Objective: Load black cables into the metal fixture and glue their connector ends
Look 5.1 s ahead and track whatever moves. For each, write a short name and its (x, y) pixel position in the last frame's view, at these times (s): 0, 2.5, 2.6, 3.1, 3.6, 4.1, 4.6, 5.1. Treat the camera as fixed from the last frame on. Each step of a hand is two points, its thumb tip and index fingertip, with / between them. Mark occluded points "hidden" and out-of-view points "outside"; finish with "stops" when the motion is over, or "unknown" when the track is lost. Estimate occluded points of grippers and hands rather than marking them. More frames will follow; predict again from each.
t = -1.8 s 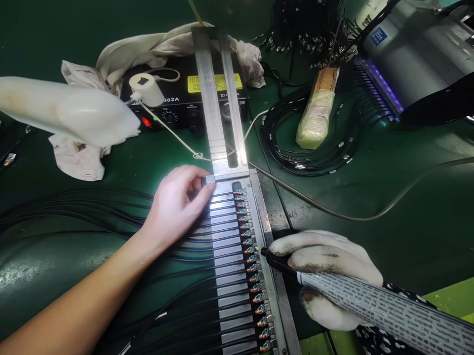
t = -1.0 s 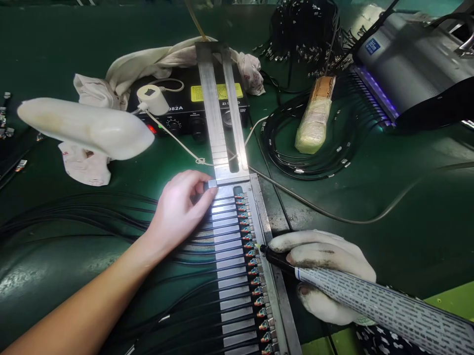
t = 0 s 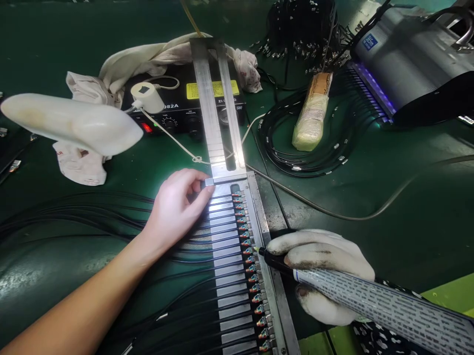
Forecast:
glue dispenser syringe with printed label: (384, 304) (354, 295) (361, 296) (398, 321) (393, 319) (410, 330) (396, 335) (394, 326)
right hand: (299, 284)/(289, 269) (285, 280)/(278, 284) (289, 280)/(280, 284) (294, 286)/(288, 289) (293, 283)/(291, 281) (307, 293)/(303, 282) (297, 299)/(292, 287) (296, 298)/(290, 283)

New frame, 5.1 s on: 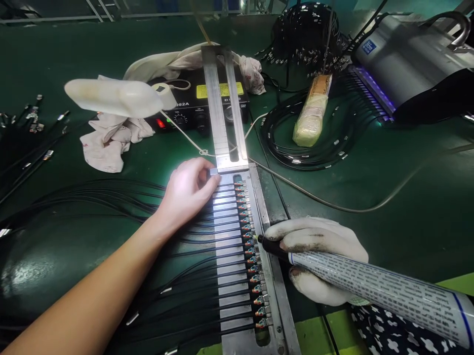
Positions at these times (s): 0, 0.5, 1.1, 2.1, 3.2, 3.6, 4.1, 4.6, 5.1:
glue dispenser syringe with printed label: (374, 284) (377, 285) (376, 286) (371, 280) (375, 285) (378, 288) (388, 322) (381, 310) (386, 313)
right hand: (289, 268)/(282, 252) (291, 270)/(284, 256) (292, 271)/(284, 256) (291, 266)/(283, 250) (292, 275)/(285, 255) (294, 273)/(287, 256) (297, 293)/(289, 273) (292, 285)/(286, 265) (296, 288)/(291, 271)

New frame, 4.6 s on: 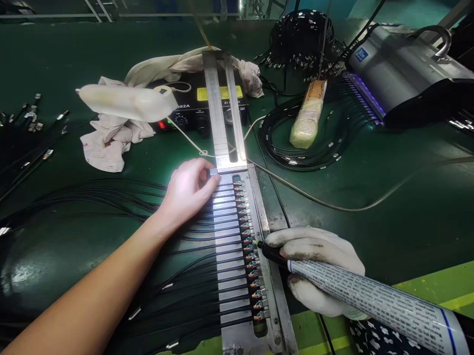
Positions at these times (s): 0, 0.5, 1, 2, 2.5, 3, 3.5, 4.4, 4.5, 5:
glue dispenser syringe with printed label: (366, 295) (370, 297) (368, 294) (364, 289) (370, 294) (385, 328) (373, 315) (379, 319) (379, 319) (374, 313)
right hand: (288, 277)/(282, 259) (292, 279)/(287, 263) (292, 275)/(286, 260) (288, 272)/(283, 256) (292, 276)/(285, 261) (301, 301)/(295, 279) (293, 290)/(288, 272) (298, 297)/(290, 277) (298, 296)/(290, 276) (294, 291)/(289, 272)

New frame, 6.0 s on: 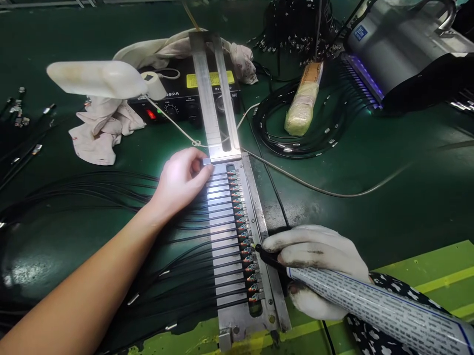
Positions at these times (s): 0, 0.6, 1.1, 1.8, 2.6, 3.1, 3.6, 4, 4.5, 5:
glue dispenser syringe with printed label: (369, 305) (369, 302) (369, 302) (382, 331) (374, 327) (375, 326) (369, 318) (382, 330) (378, 343) (381, 347)
right hand: (291, 292)/(283, 267) (297, 295)/(284, 268) (297, 292)/(284, 270) (303, 312)/(293, 286) (301, 316)/(289, 285) (303, 316)/(291, 286) (299, 303)/(288, 277) (307, 309)/(295, 285) (299, 326)/(289, 296) (307, 328)/(293, 301)

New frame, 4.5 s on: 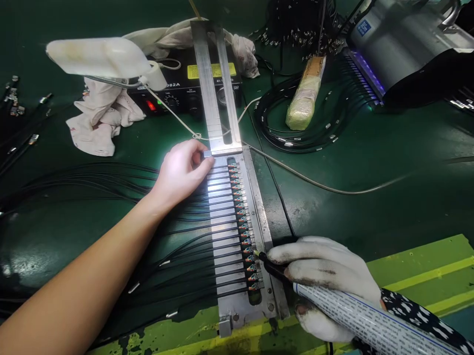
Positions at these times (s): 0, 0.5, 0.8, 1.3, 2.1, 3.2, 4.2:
glue dispenser syringe with printed label: (374, 322) (377, 326) (376, 324) (373, 317) (384, 349) (387, 350) (392, 349)
right hand: (298, 309)/(288, 282) (306, 310)/(292, 287) (303, 305)/(290, 284) (302, 306)/(289, 281) (312, 331)/(294, 299) (313, 334)/(295, 305) (316, 335)/(300, 303)

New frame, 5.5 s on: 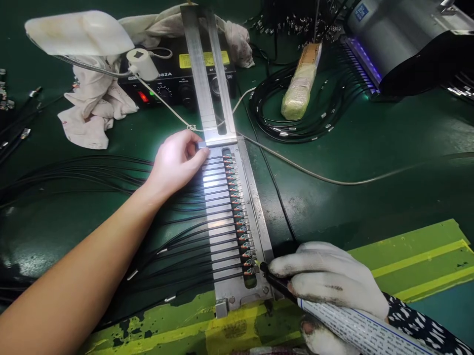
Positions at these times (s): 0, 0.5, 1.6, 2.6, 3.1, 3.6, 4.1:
glue dispenser syringe with printed label: (378, 335) (373, 330) outside outside outside outside outside
right hand: (307, 325)/(291, 296) (306, 315)/(289, 292) outside/(306, 321) (310, 343)/(295, 312) (307, 343)/(294, 311) (309, 339)/(292, 308) (305, 335)/(292, 305)

